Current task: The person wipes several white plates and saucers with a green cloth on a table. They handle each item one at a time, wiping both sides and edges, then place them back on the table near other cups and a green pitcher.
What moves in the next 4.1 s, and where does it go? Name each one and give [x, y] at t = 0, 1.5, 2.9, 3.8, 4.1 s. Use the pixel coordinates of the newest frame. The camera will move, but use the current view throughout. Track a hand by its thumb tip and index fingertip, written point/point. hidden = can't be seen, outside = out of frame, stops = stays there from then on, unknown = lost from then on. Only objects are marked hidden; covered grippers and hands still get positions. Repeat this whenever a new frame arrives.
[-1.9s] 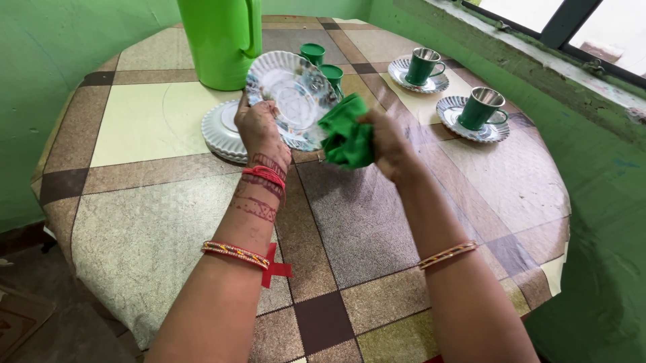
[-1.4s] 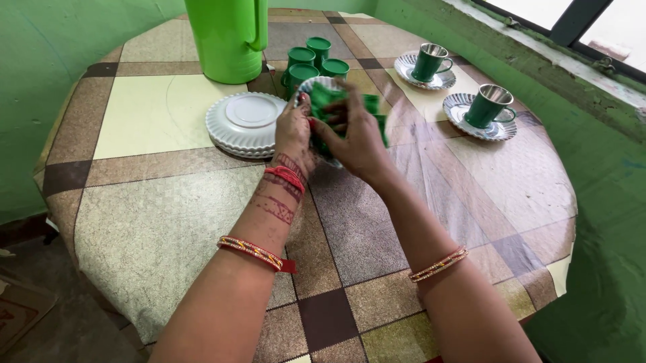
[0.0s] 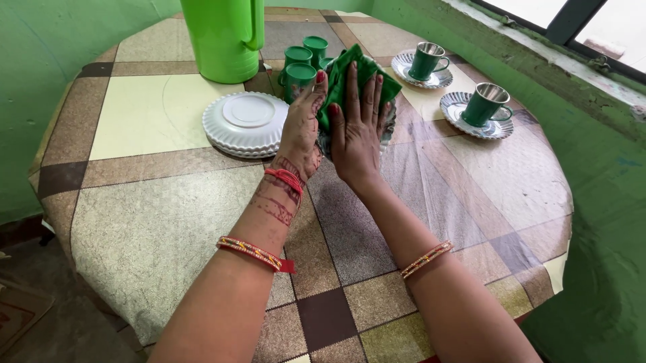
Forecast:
white floral saucer with fluted rim: [353, 121] [342, 113] [343, 113] [340, 101] [344, 107]
green cloth: [357, 93] [342, 119] [345, 120] [346, 82] [361, 89]
left hand: [318, 76]/[327, 72] [307, 73]/[326, 76] [332, 93]/[326, 83] [317, 84]/[319, 67] [328, 108]/[332, 72]
right hand: [334, 108]/[352, 70] [344, 104]/[343, 96] [342, 100]/[354, 95] [352, 105]/[344, 77] [366, 90]/[372, 60]

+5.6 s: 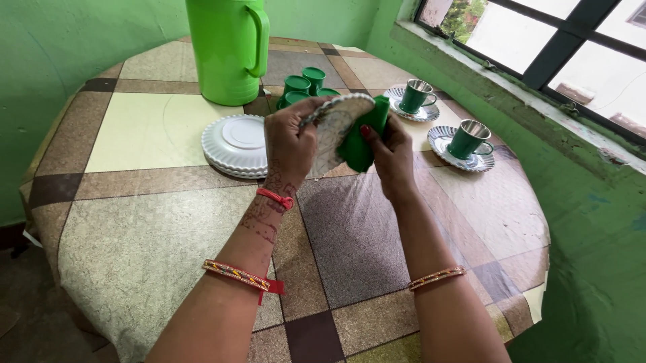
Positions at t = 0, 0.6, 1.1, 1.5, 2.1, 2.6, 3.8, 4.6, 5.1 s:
white floral saucer with fluted rim: [335, 133] [332, 143] [340, 122] [338, 146] [312, 113] [332, 124] [327, 123] [323, 130] [318, 135]
green cloth: [364, 135] [355, 119] [368, 136] [367, 120] [368, 134] [320, 135] [312, 141] [312, 151] [340, 133]
left hand: [308, 116]/[329, 101] [317, 126]/[339, 103] [308, 121]/[324, 87] [321, 133]/[345, 108] [282, 104]/[289, 97] [296, 100]/[310, 97] [286, 96]/[308, 100] [291, 94]/[311, 107] [295, 93]/[312, 105]
right hand: [365, 129]/[367, 113] [355, 126]/[359, 99] [370, 126]/[369, 113] [365, 120]/[370, 94] [368, 131]/[382, 112] [317, 141]/[320, 127] [308, 150]/[317, 134] [319, 167]/[306, 159] [356, 147]/[345, 132]

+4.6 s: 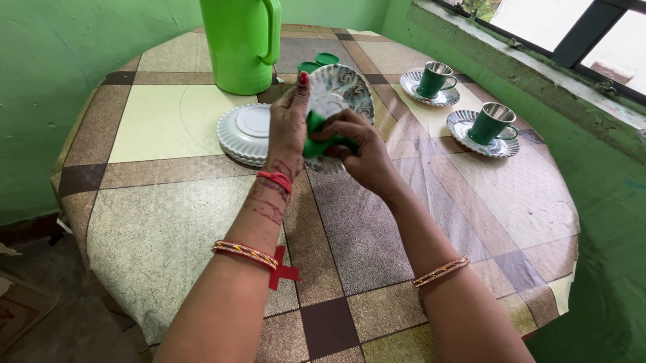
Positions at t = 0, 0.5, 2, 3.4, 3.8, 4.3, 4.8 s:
white floral saucer with fluted rim: [334, 115] [329, 120] [347, 121] [354, 125] stops
green cloth: [323, 137] [352, 118] [344, 120] [361, 116] [354, 122] [348, 122] [344, 123]
left hand: [300, 78]/[321, 92] [304, 78]/[323, 90] [325, 89]/[341, 88] [335, 90]/[357, 99] [338, 92]/[356, 97] [339, 91]/[354, 89] [331, 90]/[344, 91]
right hand: [330, 153]/[317, 145] [369, 133]/[357, 117] [344, 124]/[349, 104] [363, 118]/[373, 98] [356, 118]/[363, 97] [349, 121]/[355, 99] [345, 124]/[350, 103]

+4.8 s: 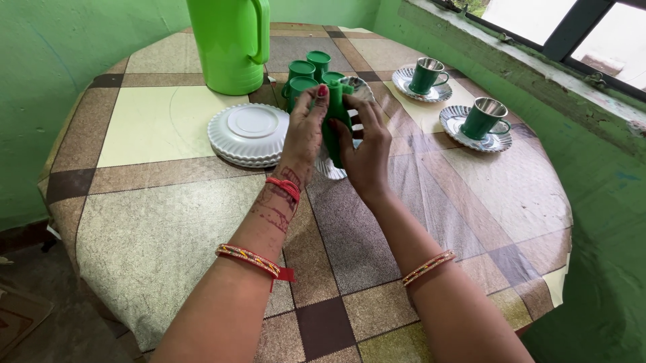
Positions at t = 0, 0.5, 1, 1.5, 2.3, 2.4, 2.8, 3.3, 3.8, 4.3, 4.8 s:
white floral saucer with fluted rim: [345, 127] [346, 124] [348, 123] [351, 126] [350, 123] [350, 117] [321, 102] [331, 120] [334, 128] [331, 124] [347, 125]
green cloth: [336, 122] [339, 118] [361, 113] [358, 114] [371, 112] [370, 117] [319, 138] [344, 118] [343, 133] [325, 119] [342, 107]
left hand: [321, 89]/[335, 90] [329, 92]/[339, 90] [344, 98]/[351, 81] [343, 94]/[353, 83] [337, 93]/[344, 83] [329, 91]/[334, 80] [281, 85]/[293, 82] [297, 92]/[306, 90] [311, 118]/[318, 115] [295, 105]/[312, 112] [307, 93]/[328, 96]
right hand: [337, 123]/[341, 102] [339, 119]/[345, 98] [361, 109]/[375, 90] [360, 112]/[370, 92] [372, 109]/[381, 97] [367, 113]/[376, 105] [318, 134]/[319, 120] [345, 122]/[366, 90] [345, 133]/[365, 115] [317, 141]/[324, 120] [341, 120]/[334, 89]

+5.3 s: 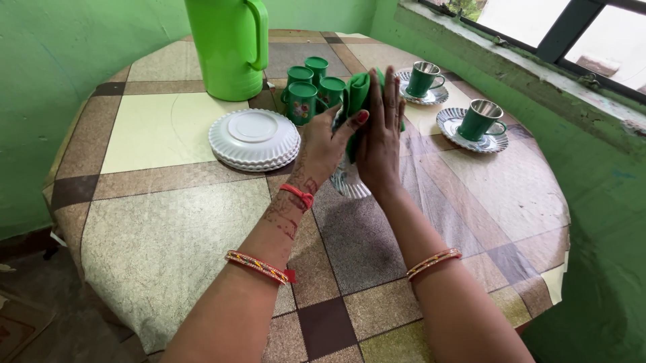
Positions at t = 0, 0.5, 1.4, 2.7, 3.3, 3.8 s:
white floral saucer with fluted rim: [353, 147] [352, 153] [347, 146] [342, 146] [333, 140] [321, 122]
green cloth: [361, 106] [341, 122] [336, 117] [330, 117] [313, 113] [294, 109]
green and steel cup: [479, 120] [479, 120] [488, 132] [502, 129] stops
patterned saucer with fluted rim: [471, 131] [471, 131] [479, 142] [495, 141] stops
left hand: [365, 117]/[355, 112] [326, 115]/[327, 127] [320, 117]/[321, 125] [317, 113]/[314, 127] [294, 98]/[310, 129] [270, 92]/[298, 111]
right hand: [358, 109]/[371, 71] [397, 124]/[412, 107] [481, 167]/[479, 164] [418, 116]/[414, 112] [304, 122]/[300, 87] [298, 128]/[293, 95]

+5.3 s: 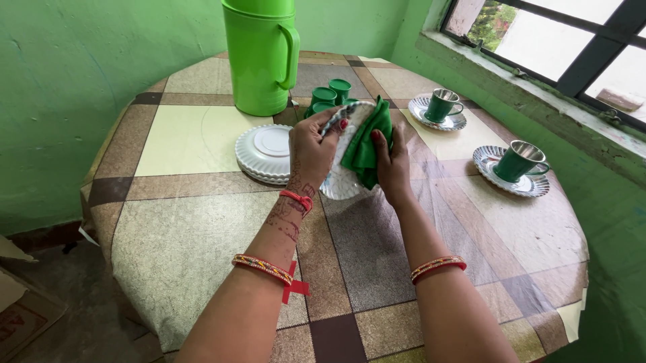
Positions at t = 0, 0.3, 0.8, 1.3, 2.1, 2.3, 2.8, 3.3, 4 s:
white floral saucer with fluted rim: [348, 149] [331, 127] [351, 129] [296, 104] [342, 135] [351, 135] [345, 126] [300, 125] [346, 147]
green cloth: [367, 142] [347, 146] [371, 135] [331, 148] [343, 128] [332, 120] [359, 118] [319, 151] [350, 142]
left hand: [338, 126]/[344, 109] [312, 112]/[314, 101] [336, 112]/[339, 106] [270, 99]/[277, 98] [303, 110]/[321, 120] [309, 108]/[329, 110] [308, 101]/[326, 104] [260, 103]/[273, 110] [329, 133]/[323, 132]
right hand: [378, 132]/[379, 130] [358, 138]/[349, 140] [380, 127]/[376, 124] [340, 145]/[338, 147] [335, 135]/[355, 103] [320, 144]/[340, 100] [341, 136]/[354, 100] [322, 166]/[310, 140] [377, 130]/[376, 113]

